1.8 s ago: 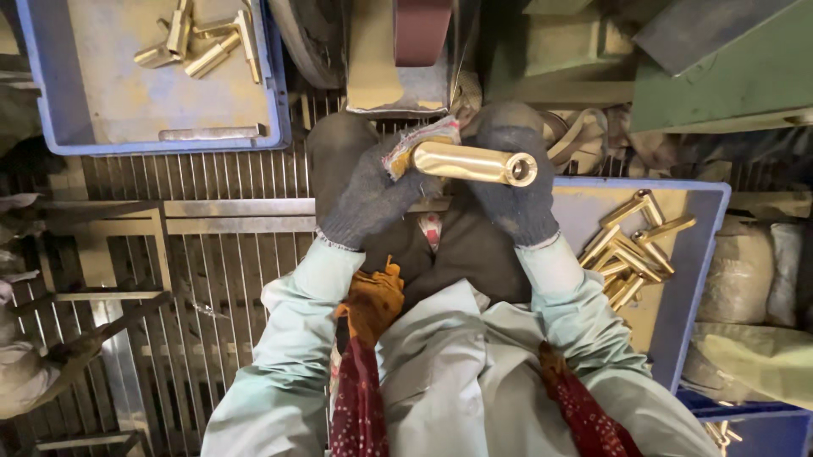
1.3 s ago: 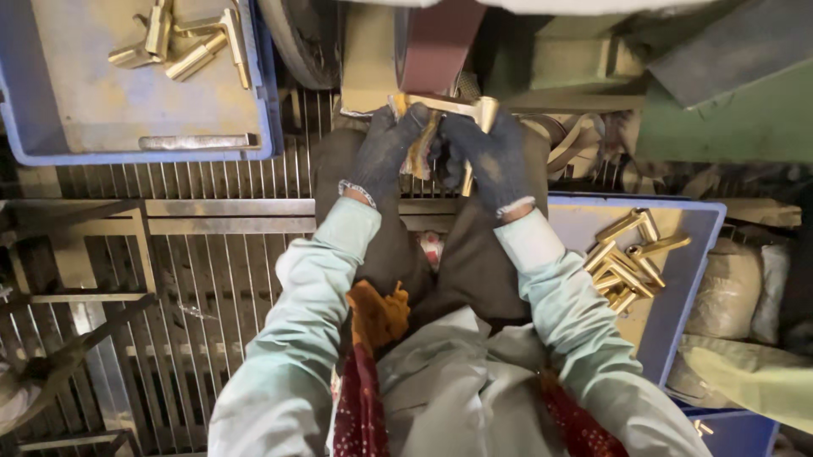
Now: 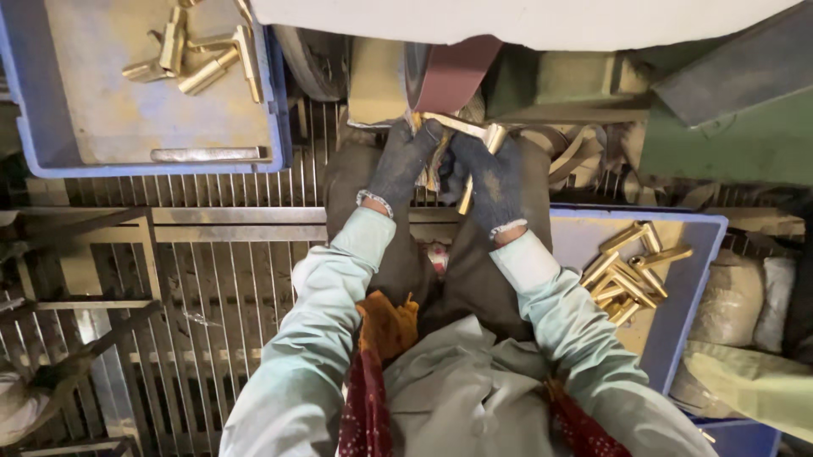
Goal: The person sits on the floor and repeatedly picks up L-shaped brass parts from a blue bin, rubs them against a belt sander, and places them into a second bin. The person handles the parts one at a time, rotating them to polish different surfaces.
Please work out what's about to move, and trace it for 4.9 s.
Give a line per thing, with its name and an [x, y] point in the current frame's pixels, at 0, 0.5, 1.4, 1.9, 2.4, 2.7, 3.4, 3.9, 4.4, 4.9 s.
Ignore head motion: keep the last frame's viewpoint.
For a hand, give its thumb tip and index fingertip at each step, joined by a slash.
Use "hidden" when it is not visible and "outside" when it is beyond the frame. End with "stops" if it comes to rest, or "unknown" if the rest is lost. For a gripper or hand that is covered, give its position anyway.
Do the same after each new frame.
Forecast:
L-shaped brass handle: [473, 129] [459, 163] [420, 122] [434, 121] [452, 131] [471, 170] [484, 207] [467, 120] [462, 127] [456, 127]
yellow-stained cloth pad: [424, 142] [411, 174] [386, 136] [378, 125] [415, 142] [418, 181] [428, 193] [415, 127] [395, 111] [386, 113]
left hand: [438, 121]/[440, 117] [439, 199]/[430, 154] [421, 134]/[405, 112] [393, 117]/[395, 111] [403, 108]/[416, 117] [417, 172]/[429, 156] [444, 217]/[442, 178] [427, 114]/[432, 111] [411, 107]/[415, 107] [406, 105]/[409, 103]
right hand: [459, 136]/[452, 148] [464, 167]/[464, 145] [426, 133]/[423, 117] [424, 118]/[426, 120] [423, 120]/[425, 116] [465, 193]/[472, 169] [530, 200]/[480, 199] [492, 98]/[464, 118] [478, 107]/[460, 118] [479, 97]/[447, 125]

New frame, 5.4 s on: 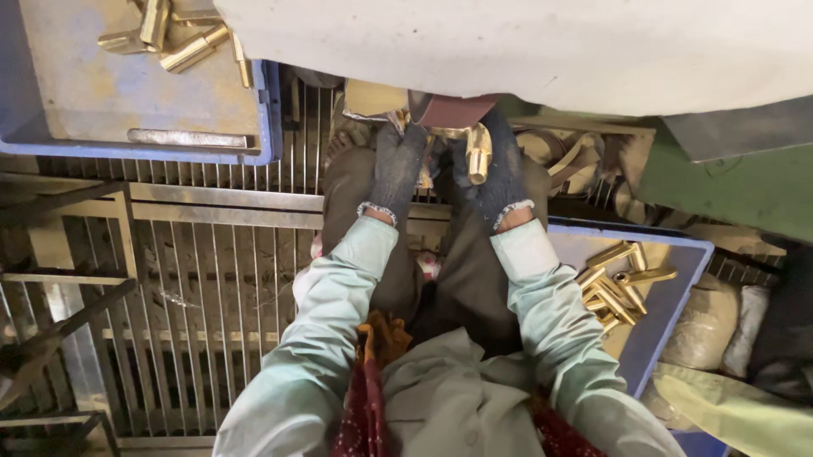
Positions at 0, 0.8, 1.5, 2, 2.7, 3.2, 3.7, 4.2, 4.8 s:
L-shaped brass handle: [473, 137] [467, 222] [447, 176] [409, 206] [308, 148] [197, 85] hidden hidden hidden
L-shaped brass handle: hidden hidden hidden [608, 357] [557, 318] [582, 312] [582, 339] [493, 305] [474, 198]
yellow-stained cloth pad: [401, 124] [443, 189] [421, 131] [387, 163] [322, 164] [279, 164] [499, 267] [461, 247] [426, 175]
left hand: [421, 126]/[425, 123] [457, 206]/[463, 178] [432, 134]/[442, 127] [405, 180]/[409, 160] [320, 244]/[305, 243] [273, 165]/[273, 161] [487, 276]/[495, 264] [465, 280]/[476, 237] [439, 185]/[449, 173]
right hand: [495, 112]/[468, 127] [446, 289]/[445, 233] [432, 200]/[416, 191] [423, 259]/[417, 223] [554, 329]/[564, 310] [567, 304]/[565, 314] [557, 323]/[570, 303] [524, 254]/[531, 219] [518, 180]/[507, 163]

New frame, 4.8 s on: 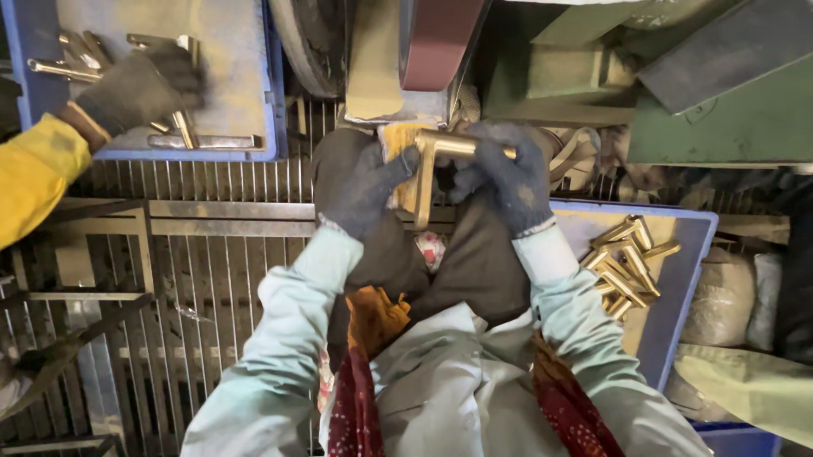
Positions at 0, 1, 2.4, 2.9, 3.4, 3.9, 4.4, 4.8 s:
L-shaped brass handle: [434, 149] [409, 93] [468, 115] [449, 79] [435, 77] [456, 133] [476, 108] [461, 93]
yellow-stained cloth pad: [401, 150] [396, 126] [411, 122] [399, 106] [383, 103] [395, 133] [421, 114] [408, 101]
left hand: [412, 155]/[424, 149] [399, 100]/[408, 114] [432, 117]/[437, 121] [417, 93]/[418, 102] [404, 96]/[407, 107] [419, 154]/[419, 121] [445, 114]/[451, 105] [433, 98]/[434, 105]
right hand: [485, 145]/[476, 133] [461, 87]/[451, 91] [460, 127]/[458, 122] [443, 102]/[439, 105] [432, 98]/[433, 109] [456, 138]/[466, 124] [467, 120]/[463, 122] [455, 110]/[454, 118]

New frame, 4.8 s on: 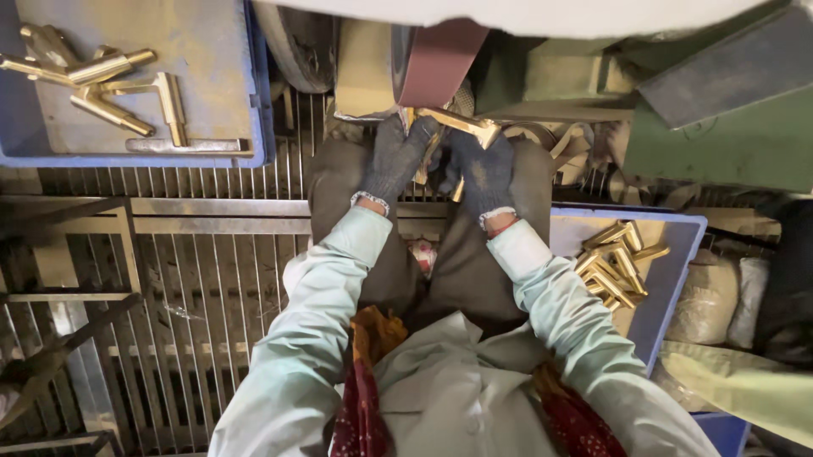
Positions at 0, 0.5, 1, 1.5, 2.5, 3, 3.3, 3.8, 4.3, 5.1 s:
L-shaped brass handle: [465, 124] [461, 124] [455, 122] [463, 116] [445, 122] [442, 116] [445, 124] [447, 148] [446, 155] [426, 118]
yellow-stained cloth pad: [408, 122] [403, 124] [397, 124] [391, 118] [383, 124] [377, 123] [376, 122] [375, 147] [404, 181] [376, 136]
left hand: [433, 120]/[434, 126] [429, 122]/[430, 123] [421, 121]/[423, 128] [413, 116]/[416, 119] [409, 120]/[409, 127] [404, 119]/[405, 126] [401, 118]/[403, 126] [408, 165]/[406, 134] [439, 201]/[420, 156] [407, 133]/[391, 110]
right hand: [455, 132]/[454, 138] [451, 128]/[456, 131] [445, 129]/[448, 132] [435, 121]/[440, 126] [432, 124]/[436, 127] [428, 118]/[431, 125] [422, 120]/[425, 127] [450, 143]/[456, 127] [448, 138]/[440, 127] [425, 123]/[423, 109]

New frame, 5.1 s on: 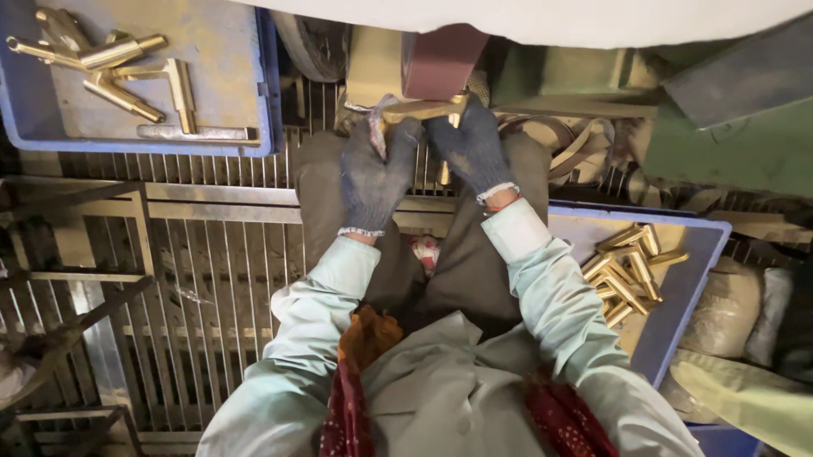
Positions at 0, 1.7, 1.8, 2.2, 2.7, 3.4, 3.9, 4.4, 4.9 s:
L-shaped brass handle: [432, 109] [485, 196] [485, 179] [474, 110] [466, 117] [459, 124] [452, 118] [463, 121] [483, 143]
yellow-stained cloth pad: [379, 127] [424, 185] [431, 168] [412, 115] [394, 105] [376, 105] [373, 103] [384, 106] [420, 125]
left hand: [411, 125]/[395, 100] [442, 216]/[442, 174] [445, 195]/[447, 160] [430, 104]/[434, 102] [413, 104]/[417, 108] [404, 97]/[410, 102] [399, 95]/[402, 86] [407, 102]/[413, 107] [438, 134]/[446, 129]
right hand: [431, 114]/[429, 99] [543, 207]/[494, 190] [540, 175]/[483, 176] [457, 23]/[436, 17] [456, 66]/[448, 40] [491, 99]/[451, 121] [474, 93]/[449, 115] [487, 100]/[461, 103] [516, 141]/[474, 150]

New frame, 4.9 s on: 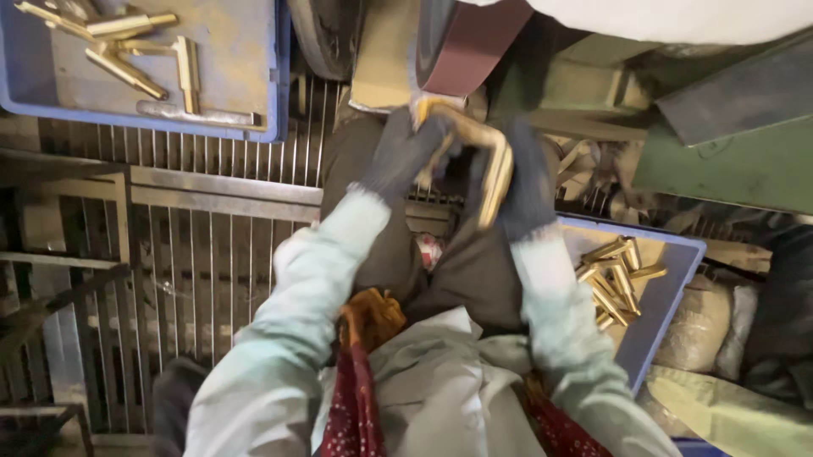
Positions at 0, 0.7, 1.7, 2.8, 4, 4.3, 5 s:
L-shaped brass handle: [485, 140] [465, 193] [398, 168] [215, 15] stops
L-shaped brass handle: hidden [579, 337] [579, 337] [565, 344] [546, 243] [472, 209] [458, 99]
yellow-stained cloth pad: [429, 114] [452, 143] [383, 113] [242, 133] [475, 174] [448, 171] [423, 110]
left hand: [446, 123]/[453, 120] [469, 156]/[478, 137] [393, 144]/[405, 124] [262, 127]/[251, 126] [479, 215]/[483, 158] [459, 189]/[461, 169] [432, 92]/[438, 102]
right hand: [519, 136]/[478, 143] [445, 240]/[451, 183] [412, 194]/[402, 173] [573, 357]/[589, 348] [606, 279]/[588, 260] [519, 226]/[521, 201] [504, 85]/[484, 98]

